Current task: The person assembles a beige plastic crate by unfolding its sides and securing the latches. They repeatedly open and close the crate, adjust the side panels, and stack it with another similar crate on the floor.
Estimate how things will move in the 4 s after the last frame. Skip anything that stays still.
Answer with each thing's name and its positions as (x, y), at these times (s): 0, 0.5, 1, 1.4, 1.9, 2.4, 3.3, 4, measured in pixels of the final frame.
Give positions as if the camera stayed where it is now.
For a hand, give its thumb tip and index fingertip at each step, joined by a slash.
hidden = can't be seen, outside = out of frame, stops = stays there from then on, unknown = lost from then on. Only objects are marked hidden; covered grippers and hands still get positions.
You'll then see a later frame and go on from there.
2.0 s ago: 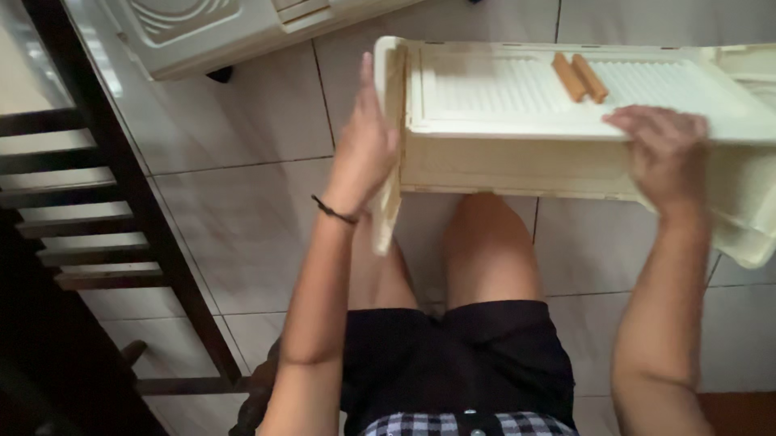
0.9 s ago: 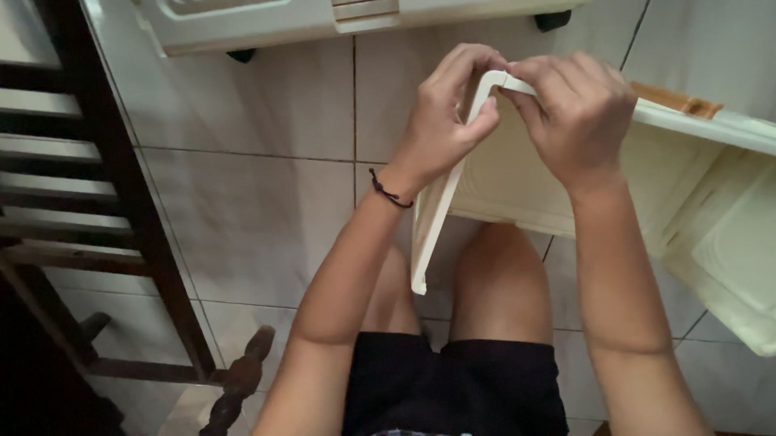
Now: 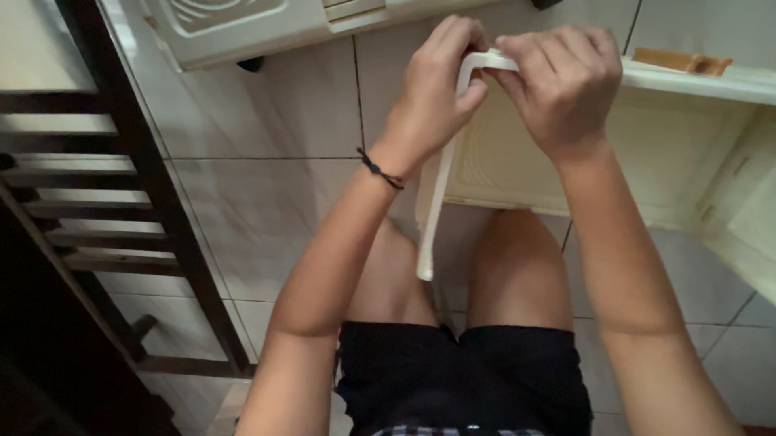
beige folding plastic crate: (624, 157) (604, 156) (595, 157) (596, 159) (582, 189) (486, 185) (506, 172) (504, 170)
left hand: (483, 76)/(484, 44) (453, 38)/(488, 31) (448, 39)/(477, 29) (430, 29)/(477, 33) (594, 125)/(593, 77) (765, 156)/outside outside outside
right hand: (495, 66)/(512, 44) (476, 60)/(483, 59) (473, 40)/(479, 46) (472, 69)/(485, 72) (725, 240)/(746, 244) (758, 180)/outside outside outside

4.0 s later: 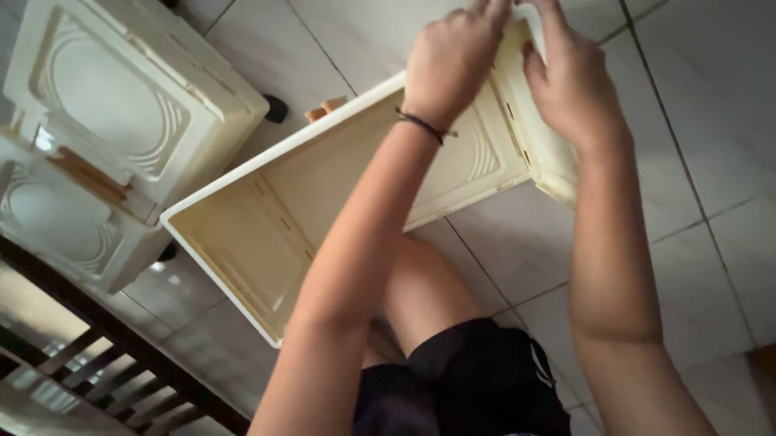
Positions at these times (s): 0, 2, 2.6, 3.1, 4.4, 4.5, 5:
beige folding plastic crate: (358, 188) (425, 168) (430, 143) (451, 126) (428, 114) (415, 121) (342, 163)
left hand: (494, 30)/(497, 10) (425, 77)/(428, 34) (385, 269)/(368, 248) (385, 239)/(369, 222) (393, 245)/(372, 221) (395, 260)/(382, 241) (307, 322)/(283, 296)
right hand: (526, 47)/outside (482, 194)/(480, 157) (456, 213)/(446, 182) (363, 155)/(348, 123) (342, 143)/(346, 121) (339, 157)/(346, 135) (333, 267)/(321, 247)

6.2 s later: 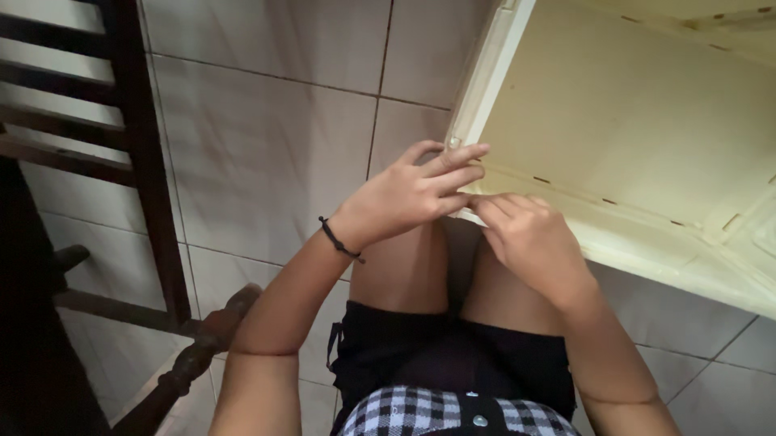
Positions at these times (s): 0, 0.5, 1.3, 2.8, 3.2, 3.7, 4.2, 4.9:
beige folding plastic crate: (637, 133) (657, 130) (743, 160) outside (717, 140) (665, 132) (719, 115) (655, 89)
left hand: (453, 202)/(460, 195) (458, 197)/(459, 197) (573, 245)/(592, 216) (703, 285)/(701, 282) (699, 292)/(717, 261) (666, 284)/(657, 260) (709, 228)/(736, 175) (454, 186)/(415, 102)
right hand: (485, 229)/(477, 207) (495, 225)/(487, 209) outside (730, 292)/(756, 283) (682, 274)/(748, 258) (662, 243)/(680, 236) (607, 251)/(610, 252) (488, 175)/(520, 132)

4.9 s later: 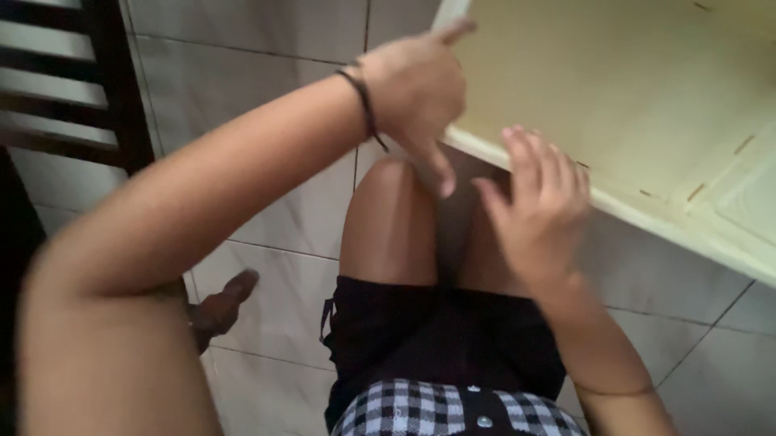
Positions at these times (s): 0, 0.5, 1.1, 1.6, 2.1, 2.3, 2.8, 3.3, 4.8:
beige folding plastic crate: (630, 97) (552, 53) (507, 68) (514, 63) (545, 55) (592, 47) (708, 47) outside outside
left hand: (449, 196)/(409, 119) (400, 145)/(405, 56) (412, 139)/(415, 155) (421, 142)/(425, 155) (434, 138)/(433, 147) (420, 181)/(439, 139) (462, 89)/(442, 34) (527, 69)/outside (608, 208)/(677, 187)
right hand: (481, 185)/(509, 143) (464, 78)/(453, 81) (449, 170)/(442, 155) (444, 160)/(440, 157) (453, 154)/(439, 148) (480, 143)/(464, 113) (650, 197)/(665, 168) (678, 202)/(687, 198) outside

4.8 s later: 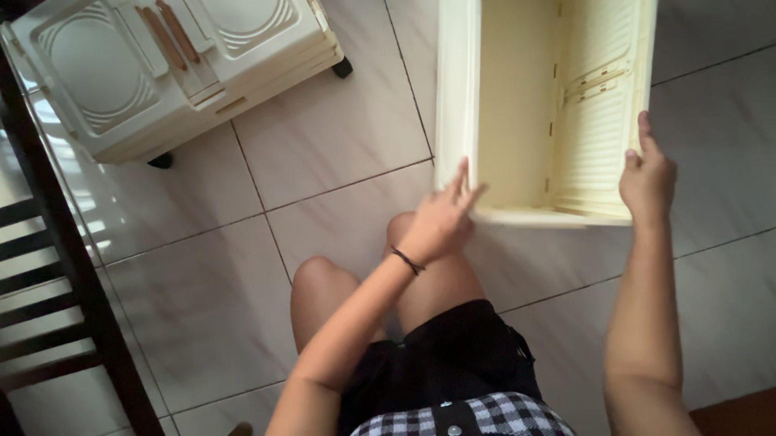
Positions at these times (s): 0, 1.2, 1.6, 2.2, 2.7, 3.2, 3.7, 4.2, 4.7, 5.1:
beige folding plastic crate: (546, 103) (559, 33) outside outside stops
beige folding plastic crate: (172, 42) (172, 42) (172, 42) (172, 42) (172, 42) (170, 29) (293, 126) (371, 181) (391, 176) (384, 168)
left hand: (461, 219)/(481, 181) (395, 134)/(368, 91) (320, 180)/(291, 157) (273, 189)/(242, 174) (107, 150)/(93, 154) (108, 137)/(86, 131) (219, 243)/(202, 236) (292, 275)/(276, 266) (316, 280)/(300, 268) (368, 222)/(342, 207)
right hand: (630, 153)/(645, 114) (581, 76)/(590, 77) outside (456, 99)/(458, 80) outside outside (432, 109)/(436, 102) (494, 170)/(495, 154) (508, 165)/(510, 142) (417, 200)/(420, 162)

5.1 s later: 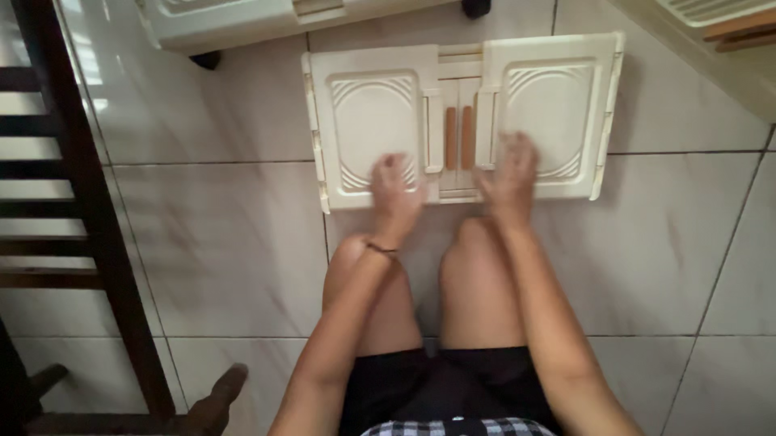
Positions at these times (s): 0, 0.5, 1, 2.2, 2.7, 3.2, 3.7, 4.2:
beige folding plastic crate: (461, 125) (450, 120) (488, 135) (504, 167) (484, 163) (482, 154) stops
left hand: (421, 177)/(401, 151) (431, 170)/(426, 134) (401, 197)/(386, 150) (378, 226)/(382, 208) (405, 201)/(407, 182) (391, 198)/(386, 172) (402, 155)/(362, 127) (403, 114)/(391, 116)
right hand: (478, 173)/(505, 139) (473, 165)/(474, 126) (600, 190)/(627, 137) (683, 228)/(690, 210) (478, 179)/(503, 158) (481, 177)/(504, 143) (485, 179)/(512, 146) (522, 178)/(548, 153)

